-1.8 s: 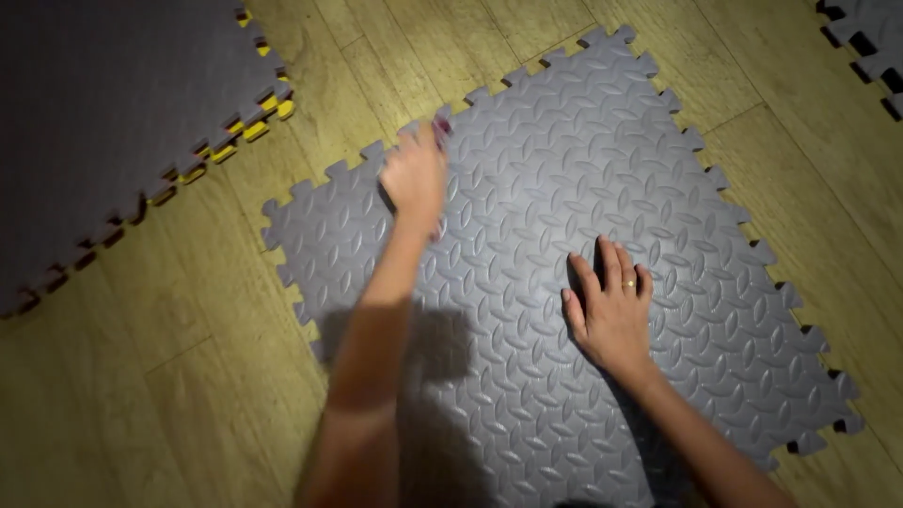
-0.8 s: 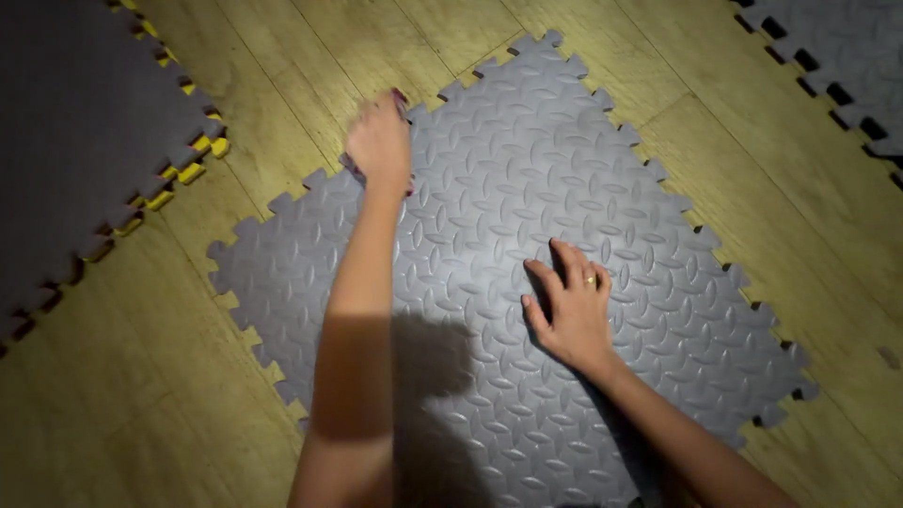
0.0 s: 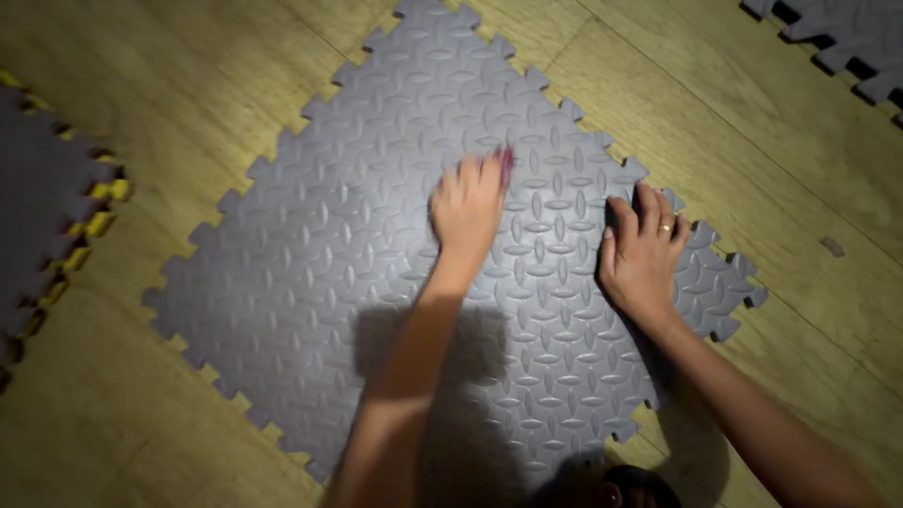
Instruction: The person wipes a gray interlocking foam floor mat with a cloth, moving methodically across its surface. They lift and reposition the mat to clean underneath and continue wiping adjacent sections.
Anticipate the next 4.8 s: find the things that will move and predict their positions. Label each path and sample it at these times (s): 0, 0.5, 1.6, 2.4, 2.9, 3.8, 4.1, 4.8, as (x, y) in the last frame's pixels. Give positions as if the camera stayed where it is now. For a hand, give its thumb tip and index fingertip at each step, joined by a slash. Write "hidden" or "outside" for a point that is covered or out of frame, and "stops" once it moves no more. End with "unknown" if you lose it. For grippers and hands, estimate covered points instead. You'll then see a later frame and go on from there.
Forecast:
maroon and white cloth: (498, 165) (512, 278) (486, 211) (398, 244) (326, 81) (461, 99) outside (492, 14)
left hand: (499, 177)/(490, 162) (508, 297)/(502, 277) (472, 227)/(470, 201) (438, 270)/(408, 240) (341, 110)/(312, 80) (470, 128)/(456, 84) outside (477, 24)/(478, 10)
right hand: (606, 233)/(614, 200) (611, 235)/(620, 204) (546, 267)/(548, 230) (530, 274)/(530, 234) (525, 274)/(523, 235) (524, 269)/(526, 238) stops

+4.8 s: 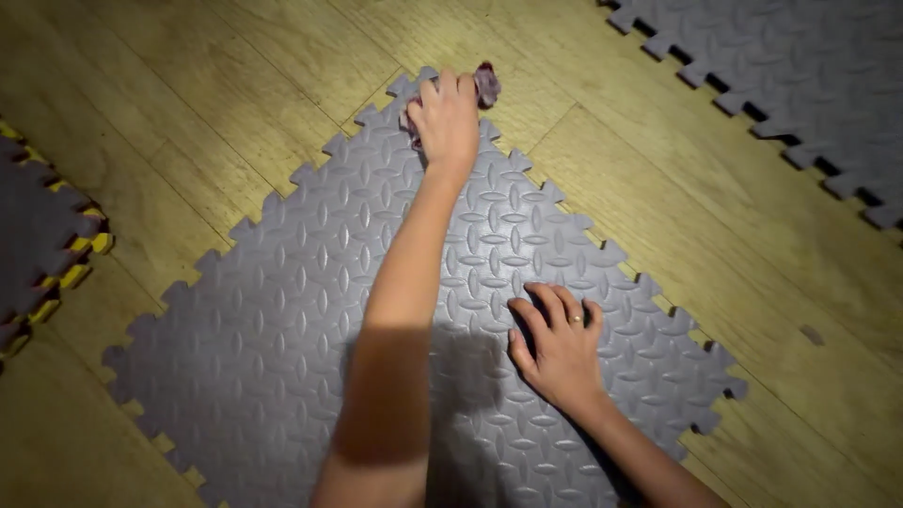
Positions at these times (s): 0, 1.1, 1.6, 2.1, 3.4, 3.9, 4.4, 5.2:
maroon and white cloth: (478, 89) (468, 337) (623, 392) (654, 366) (577, 107) (475, 122) (475, 207) (426, 259)
gray interlocking foam mat: (423, 332) (411, 339) (400, 329) (400, 327) (388, 321) (411, 329) (407, 332) (418, 354)
left hand: (464, 98)/(465, 86) (458, 359)/(472, 336) (619, 411)/(638, 392) (647, 389)/(658, 367) (551, 115)/(551, 102) (450, 136)/(446, 128) (482, 233)/(471, 214) (431, 279)/(416, 256)
right hand: (517, 333)/(520, 302) (622, 306)/(644, 311) (669, 433)/(678, 431) (670, 433)/(677, 429) (627, 357)/(624, 343) (587, 316)/(585, 299) (585, 314)/(584, 296) (582, 310)/(583, 295)

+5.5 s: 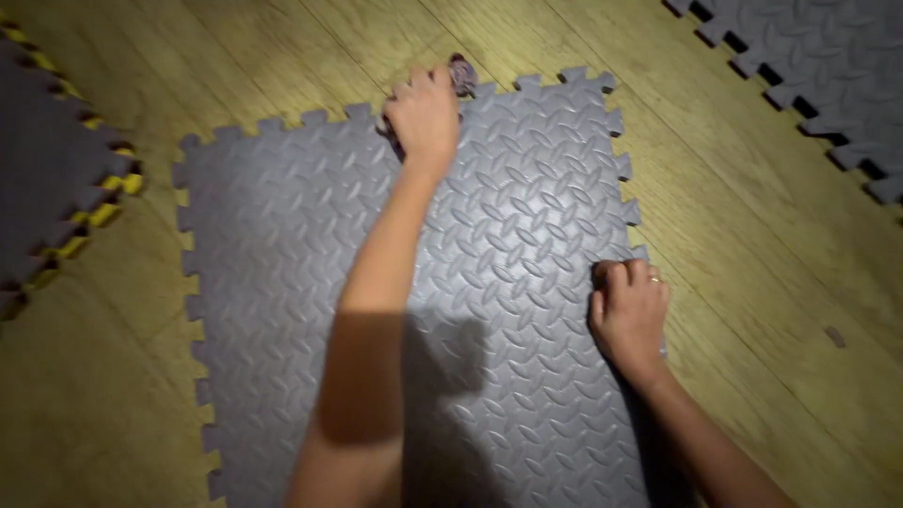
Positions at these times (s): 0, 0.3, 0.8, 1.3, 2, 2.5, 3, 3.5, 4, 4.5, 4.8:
maroon and white cloth: (454, 79) (484, 193) (458, 231) (394, 181) (266, 134) (480, 387) (253, 304) (218, 313) outside outside outside
gray interlocking foam mat: (416, 289) (432, 357) (408, 371) (387, 373) (399, 351) (409, 400) (380, 389) (384, 451) (279, 458) outside outside
left hand: (442, 90)/(435, 78) (478, 222)/(476, 194) (436, 246)/(433, 232) (387, 201)/(376, 186) (268, 153)/(245, 138) (464, 401)/(474, 386) (261, 329)/(229, 310) (223, 325)/(192, 315) outside outside outside
right hand: (599, 290)/(601, 274) (607, 290)/(608, 275) (613, 284)/(613, 274) (610, 285)/(611, 271) (612, 278)/(614, 262) (609, 286)/(620, 265) (611, 289)/(655, 282) (643, 283)/(680, 310) (617, 288)/(617, 225) (234, 278)/(242, 266) (142, 274)/(151, 277)

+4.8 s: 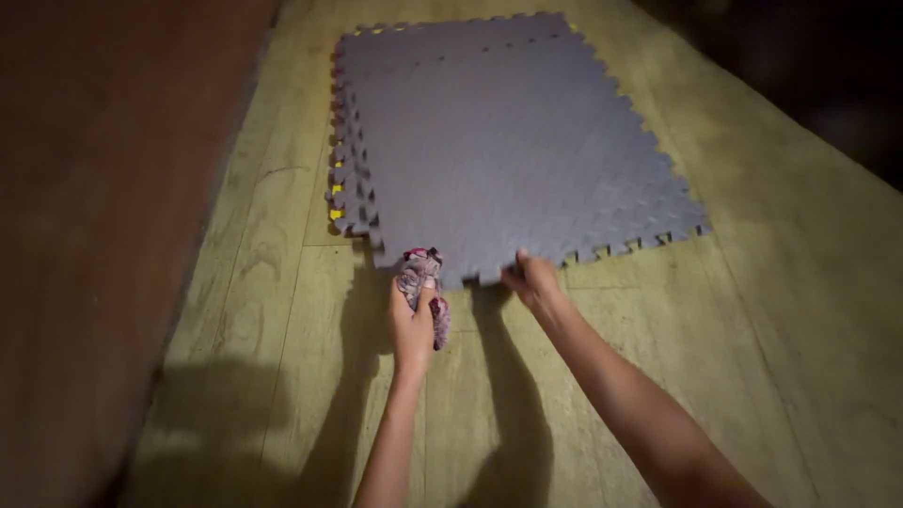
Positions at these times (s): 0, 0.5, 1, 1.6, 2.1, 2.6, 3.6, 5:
maroon and white cloth: (422, 282) (412, 269) (618, 227) outside outside outside (678, 383) (745, 324)
gray interlocking foam mat: (508, 148) (458, 105) (502, 135) stops
gray interlocking foam mat: outside outside outside outside outside outside (662, 380) (609, 380)
left hand: (426, 284)/(418, 277) (416, 266)/(407, 260) (622, 229)/(605, 210) outside outside outside (711, 393)/(685, 359) (698, 293)/(695, 267)
right hand: (521, 250)/(519, 255) (462, 205)/(464, 195) (629, 253)/(626, 227) outside unknown

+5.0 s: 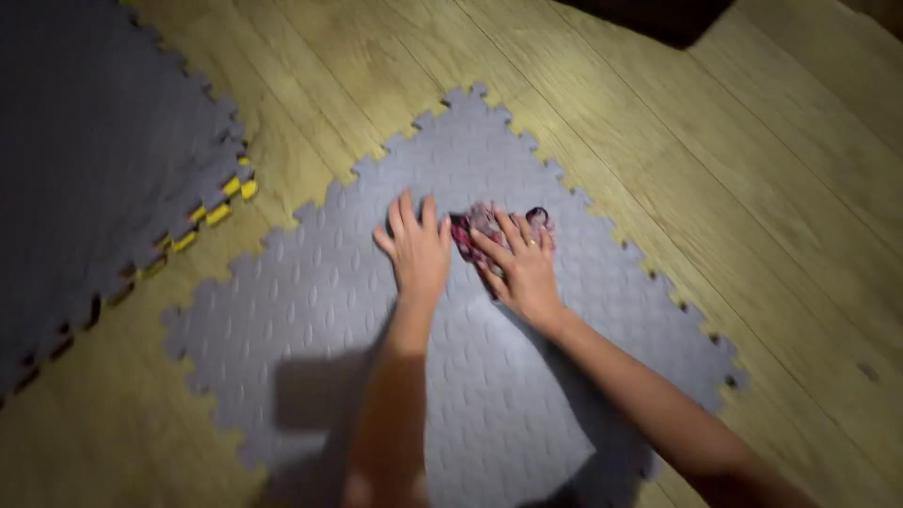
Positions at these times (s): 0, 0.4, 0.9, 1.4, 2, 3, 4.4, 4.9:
maroon and white cloth: (494, 230) (454, 87) (491, 147) (547, 190) (539, 168) (471, 161) (440, 87) (534, 208)
left hand: (446, 219)/(427, 194) (448, 221)/(435, 195) (443, 213)/(436, 187) (450, 211)/(442, 185) (461, 214)/(440, 187) (445, 223)/(424, 197) (478, 270)/(450, 184) (478, 277)/(449, 189)
right hand: (480, 264)/(474, 229) (452, 109)/(450, 82) (485, 166)/(482, 139) (546, 224)/(540, 194) (542, 198)/(538, 175) (458, 185)/(460, 167) (438, 91)/(443, 75) (527, 231)/(532, 212)

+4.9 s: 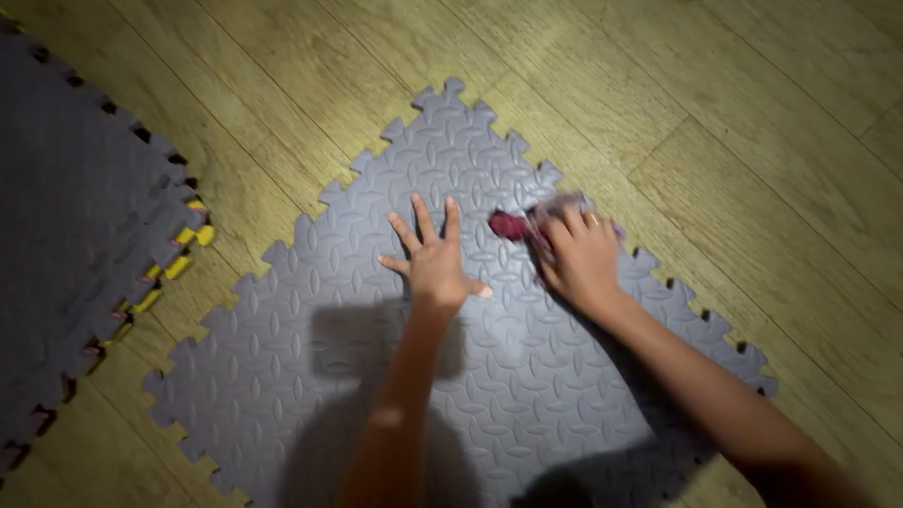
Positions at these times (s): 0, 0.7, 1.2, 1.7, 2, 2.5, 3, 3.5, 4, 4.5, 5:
maroon and white cloth: (545, 220) (607, 302) (601, 247) (598, 228) (694, 336) (617, 246) (740, 356) (743, 414) (713, 350) (765, 410) (755, 353)
gray interlocking foam mat: (451, 346) (451, 346) (451, 346) (451, 346) (451, 346) (451, 346) (451, 346) (451, 346) (451, 346) (443, 369) (448, 351)
left hand: (487, 297)/(448, 201) (522, 340)/(503, 253) (549, 383)/(534, 291) (550, 384)/(534, 289) (547, 382)/(534, 288) (544, 375)/(527, 282) (654, 430)/(646, 317) (657, 421)/(646, 311) (661, 428)/(649, 315) (664, 417)/(650, 306) (654, 356)/(627, 262)
right hand: (538, 247)/(543, 226) (590, 323)/(593, 302) (602, 261)/(610, 247) (598, 229)/(606, 220) (687, 368)/(692, 351) (624, 260)/(627, 241) (728, 369)/(742, 346) (746, 456)/(745, 421) (707, 371)/(719, 341) (766, 434)/(770, 412) (749, 378)/(759, 357)

